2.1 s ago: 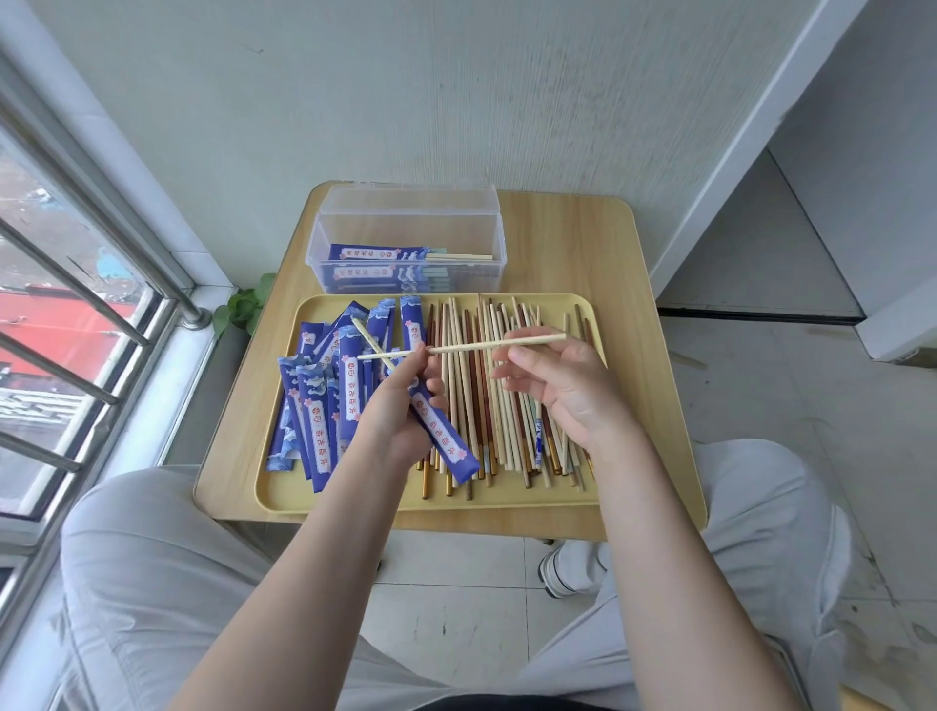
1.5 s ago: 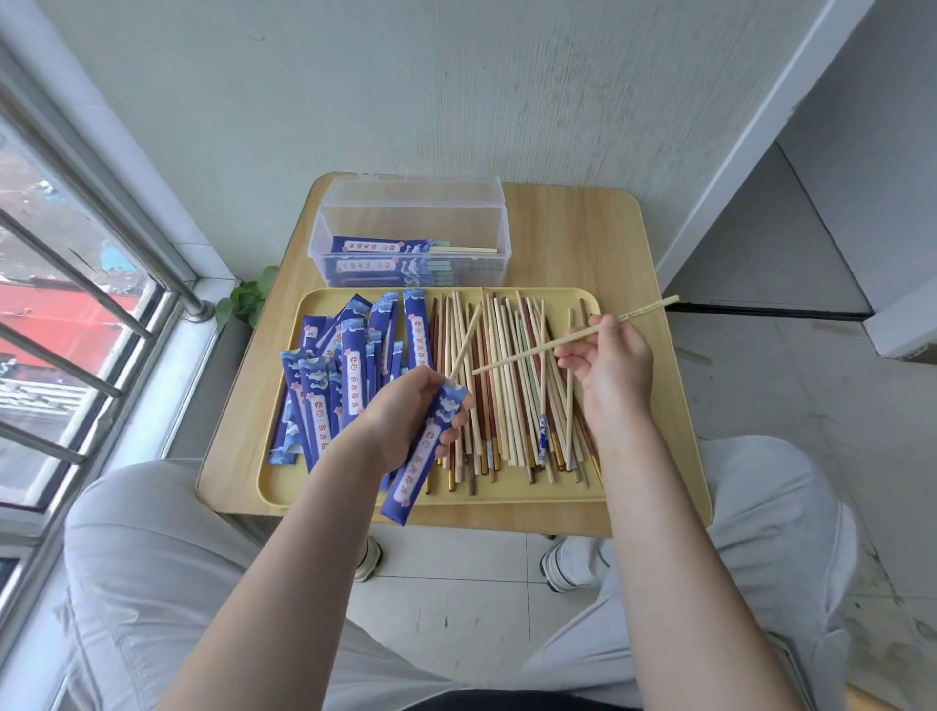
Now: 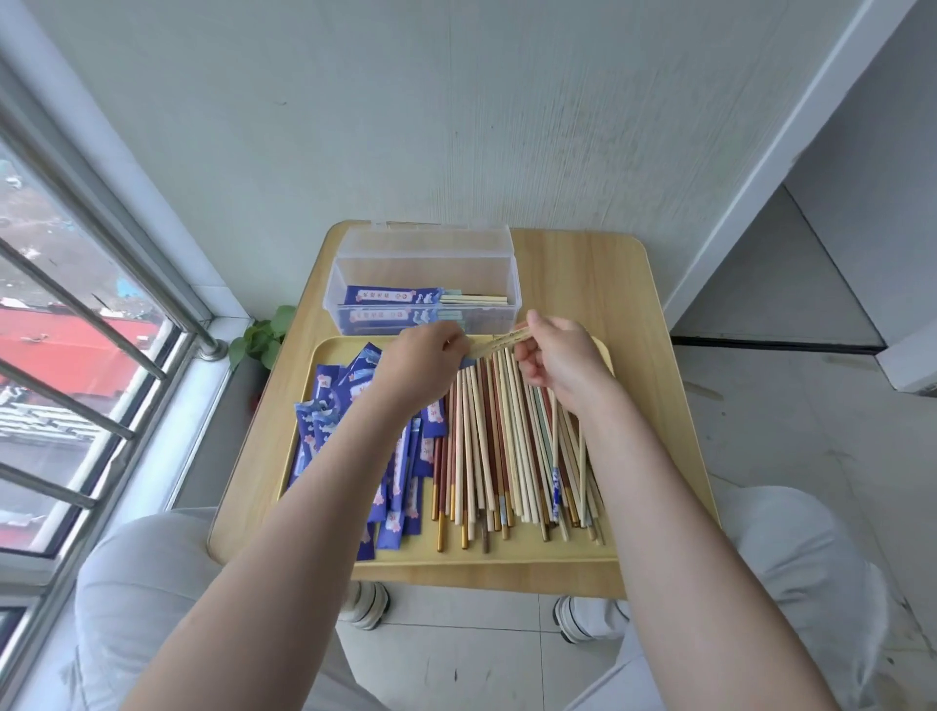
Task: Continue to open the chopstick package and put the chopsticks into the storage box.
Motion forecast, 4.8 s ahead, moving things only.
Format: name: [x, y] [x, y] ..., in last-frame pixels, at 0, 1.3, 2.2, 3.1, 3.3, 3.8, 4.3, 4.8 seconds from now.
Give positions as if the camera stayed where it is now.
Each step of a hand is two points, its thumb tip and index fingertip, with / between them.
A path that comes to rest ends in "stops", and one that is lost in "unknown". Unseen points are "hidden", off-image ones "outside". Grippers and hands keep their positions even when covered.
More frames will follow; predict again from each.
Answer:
blue paper chopstick sleeve: [463, 361] [392, 293] stops
blue paper chopstick sleeve: [435, 410] [420, 381] [442, 372] [515, 443] [512, 441] [510, 443] [468, 443] [442, 489]
pale wooden chopstick: [483, 346] [454, 298] [454, 298] hidden hidden hidden hidden hidden
pale wooden chopstick: [486, 350] [454, 302] [454, 302] hidden hidden hidden hidden hidden
left hand: [455, 338]/[456, 358] [398, 347]/[396, 340] [462, 355]/[470, 368] [512, 408]/[516, 419] [508, 406]/[513, 419] [503, 404]/[511, 419] [468, 408]/[489, 407] [452, 424]/[483, 452]
right hand: [530, 318]/[514, 337] [432, 378]/[449, 388] [444, 404]/[461, 421] [551, 433]/[562, 436] [559, 436]/[563, 436] [559, 440]/[560, 438] [571, 391]/[566, 402] [584, 352]/[568, 358]

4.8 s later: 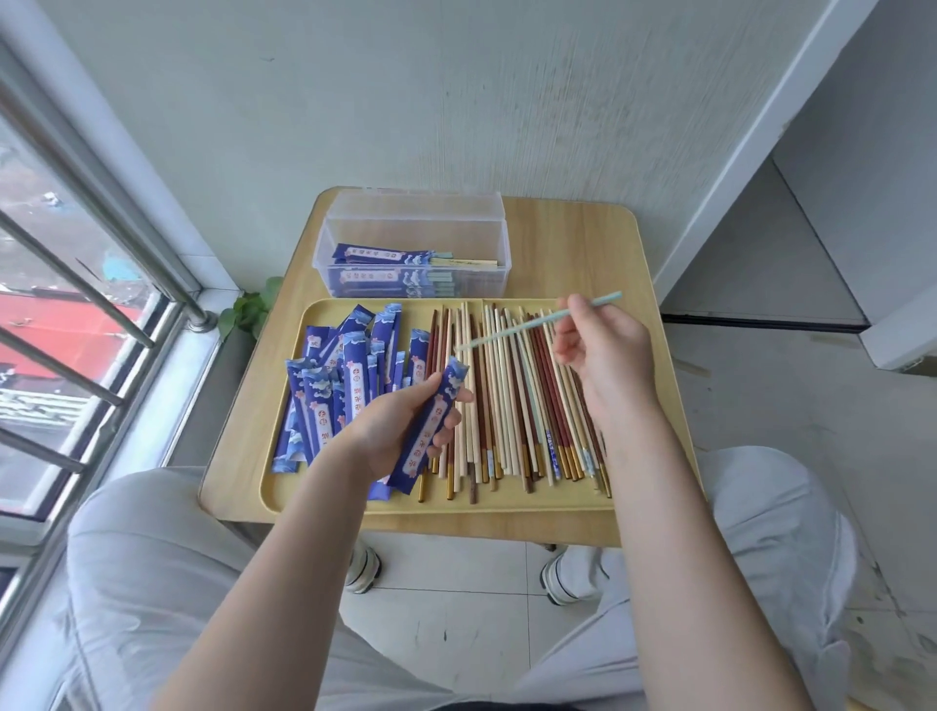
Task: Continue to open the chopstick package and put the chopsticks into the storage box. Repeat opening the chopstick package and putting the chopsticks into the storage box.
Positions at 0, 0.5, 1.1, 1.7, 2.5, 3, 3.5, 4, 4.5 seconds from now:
blue paper chopstick sleeve: [429, 425] [438, 453] [451, 436] [455, 436] [456, 436] [443, 433] [445, 445] [454, 427] [446, 278]
mint green chopstick: [537, 321] [559, 347] [482, 372] [472, 366] [472, 365] [467, 357] [494, 386] [485, 361] [504, 266]
mint green chopstick: hidden hidden hidden hidden hidden [541, 333] [551, 356] [491, 363] [504, 272]
left hand: [441, 378]/[471, 405] [463, 411]/[494, 444] [474, 380]/[491, 400] [460, 382]/[482, 401] [460, 385]/[485, 404] [454, 372]/[477, 406] [470, 390]/[481, 437] [476, 368]/[493, 407] [418, 261]/[407, 239]
right hand: [571, 304]/[555, 310] [594, 311]/[574, 331] [498, 352]/[487, 350] [542, 402]/[544, 402] [538, 394]/[547, 406] [593, 307]/[566, 317] [596, 316]/[570, 335] [501, 351]/[496, 340] [522, 270]/[523, 270]

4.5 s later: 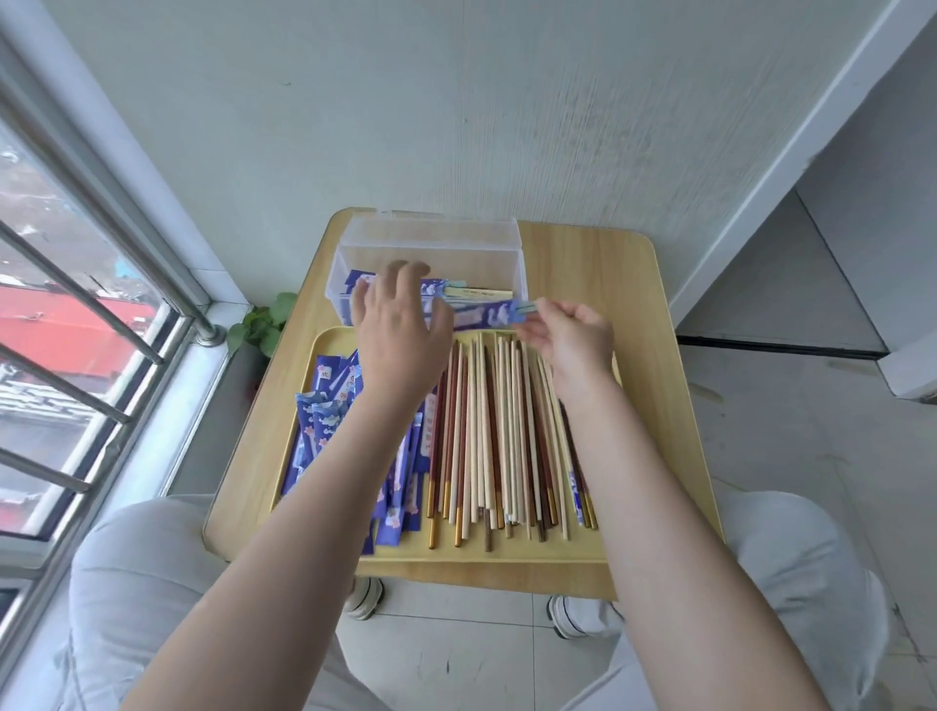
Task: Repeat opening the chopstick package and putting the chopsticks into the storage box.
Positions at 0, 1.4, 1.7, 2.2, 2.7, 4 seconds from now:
blue paper chopstick sleeve: [461, 315] [392, 285] stops
blue paper chopstick sleeve: [427, 425] [427, 425] [419, 398] [414, 430] [423, 433] [422, 419]
mint green chopstick: [521, 305] [450, 288] stops
mint green chopstick: [521, 311] [450, 294] stops
left hand: [433, 300]/[423, 275] [372, 398]/[362, 416] [373, 407]/[362, 429] [384, 387]/[378, 422] [414, 386]/[434, 394] [414, 415]/[404, 421]
right hand: [540, 307]/[540, 308] [415, 421]/[425, 416] [406, 427]/[416, 427] [442, 412]/[438, 424] [441, 401]/[441, 415] [453, 436]/[472, 425]

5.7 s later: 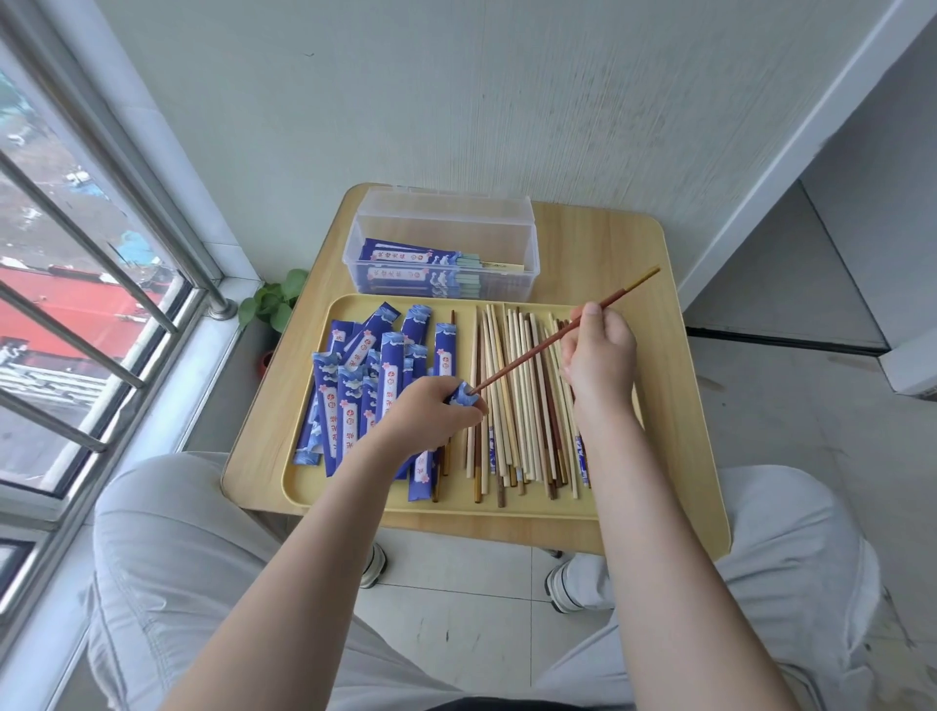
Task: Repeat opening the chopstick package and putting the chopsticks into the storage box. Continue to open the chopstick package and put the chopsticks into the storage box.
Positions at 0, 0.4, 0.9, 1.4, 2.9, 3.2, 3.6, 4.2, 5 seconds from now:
blue paper chopstick sleeve: [447, 408] [436, 443] [416, 435] [418, 439] [421, 447] [421, 448] [424, 447] [440, 448] [464, 252]
brown gold-tipped chopstick: [564, 331] [493, 352] [426, 353] [428, 362] [485, 403] [487, 407] [494, 410] [494, 384] [494, 247]
brown gold-tipped chopstick: hidden hidden hidden hidden [571, 346] [569, 347] [562, 352] [491, 379] [494, 240]
left hand: [478, 409]/[479, 410] [470, 370]/[487, 397] [415, 374]/[450, 382] [410, 375]/[446, 386] [452, 397]/[475, 436] [450, 403]/[466, 441] [456, 402]/[470, 443] [468, 388]/[497, 416] [471, 241]/[474, 227]
right hand: [594, 309]/[568, 322] [483, 359]/[526, 297] [472, 403]/[469, 405] [461, 425]/[466, 419] [645, 302]/[619, 313] [635, 303]/[613, 315] [622, 301]/[601, 321] [542, 329]/[524, 319] [560, 240]/[552, 231]

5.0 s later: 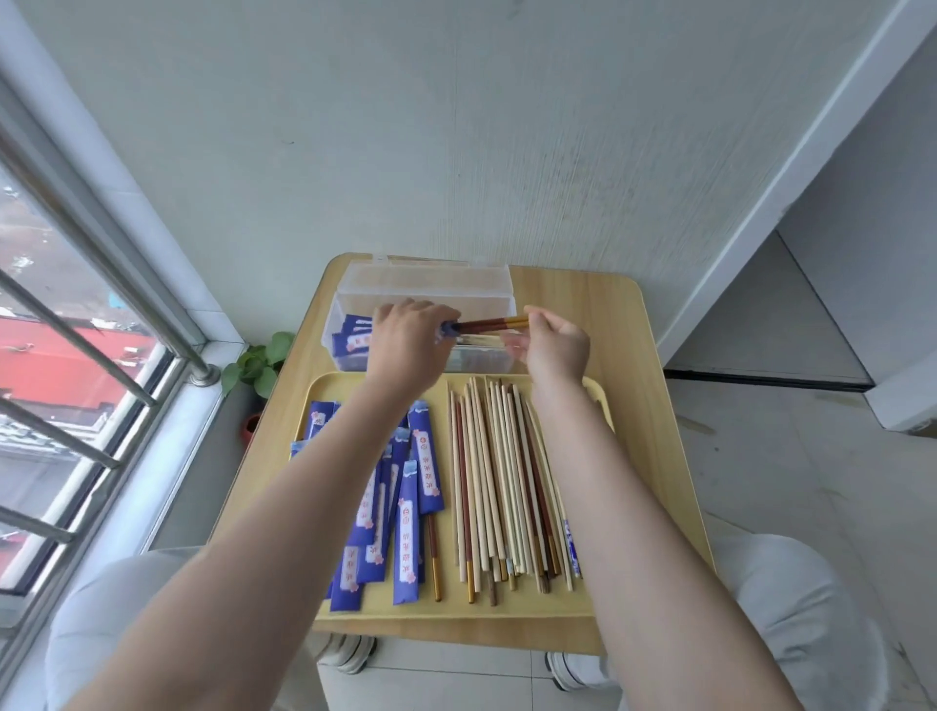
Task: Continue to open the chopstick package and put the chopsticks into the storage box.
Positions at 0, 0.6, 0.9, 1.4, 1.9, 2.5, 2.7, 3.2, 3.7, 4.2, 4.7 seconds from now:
blue paper chopstick sleeve: [444, 330] [432, 328] [431, 337] [390, 333] stops
blue paper chopstick sleeve: [426, 457] [426, 457] [426, 457] [426, 457] [430, 440] [461, 468] [476, 481] [473, 491] [481, 501] [468, 495] [475, 488]
brown gold-tipped chopstick: [471, 328] [457, 327] [452, 342] [460, 341] [460, 341] hidden hidden hidden hidden hidden hidden
brown gold-tipped chopstick: [471, 323] [457, 322] [452, 338] [460, 337] [460, 337] hidden hidden hidden hidden hidden hidden
left hand: [448, 325]/[451, 309] [435, 330]/[442, 316] [422, 329]/[424, 343] [392, 348]/[394, 363] [387, 435]/[388, 456] [462, 433]/[473, 446] [481, 444]/[487, 457] [483, 447]/[490, 462] [496, 455]/[494, 471] [481, 448]/[481, 462] [485, 445]/[487, 456]
right hand: [537, 320]/[529, 310] [513, 311]/[505, 309] [520, 340]/[508, 350] [437, 413]/[443, 424] [423, 453]/[436, 467] [486, 466]/[500, 489] [534, 470]/[552, 485] [529, 474]/[541, 456] [533, 482]/[539, 479] [535, 469]/[534, 470] [524, 478]/[531, 477]

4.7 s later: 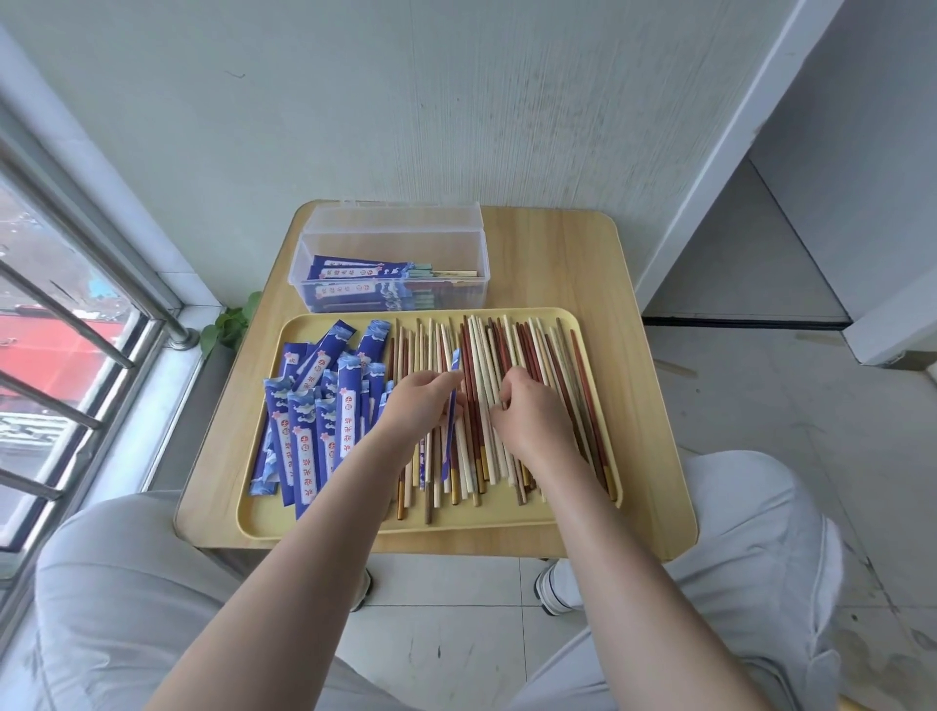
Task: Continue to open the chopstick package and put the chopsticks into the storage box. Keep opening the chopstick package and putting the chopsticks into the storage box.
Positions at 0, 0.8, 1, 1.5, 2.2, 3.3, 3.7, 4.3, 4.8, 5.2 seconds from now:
blue paper chopstick sleeve: [449, 412] [451, 418] [433, 413] [413, 434] [421, 457] [417, 495] [412, 478] [415, 481] [413, 484] [423, 453]
pale wooden chopstick: hidden [482, 369] [499, 357] [536, 322] [562, 350] [472, 397] [434, 378] [435, 381] [435, 385] [430, 346]
pale wooden chopstick: hidden hidden hidden hidden hidden hidden hidden hidden [469, 403] [447, 375]
left hand: [458, 370]/[461, 383] [458, 377]/[464, 392] [440, 376]/[456, 386] [422, 380]/[452, 413] [447, 406]/[448, 452] [472, 415]/[477, 432] [435, 400]/[437, 405] [435, 408]/[440, 415] [438, 408]/[443, 415] [431, 367]/[456, 372]
right hand: [498, 402]/[505, 400] [489, 396]/[498, 406] [511, 367]/[500, 355] [537, 322]/[520, 311] [593, 331]/[578, 338] [493, 366]/[492, 339] [486, 414]/[493, 424] [483, 418]/[494, 428] [475, 424]/[489, 427] [461, 404]/[463, 401]

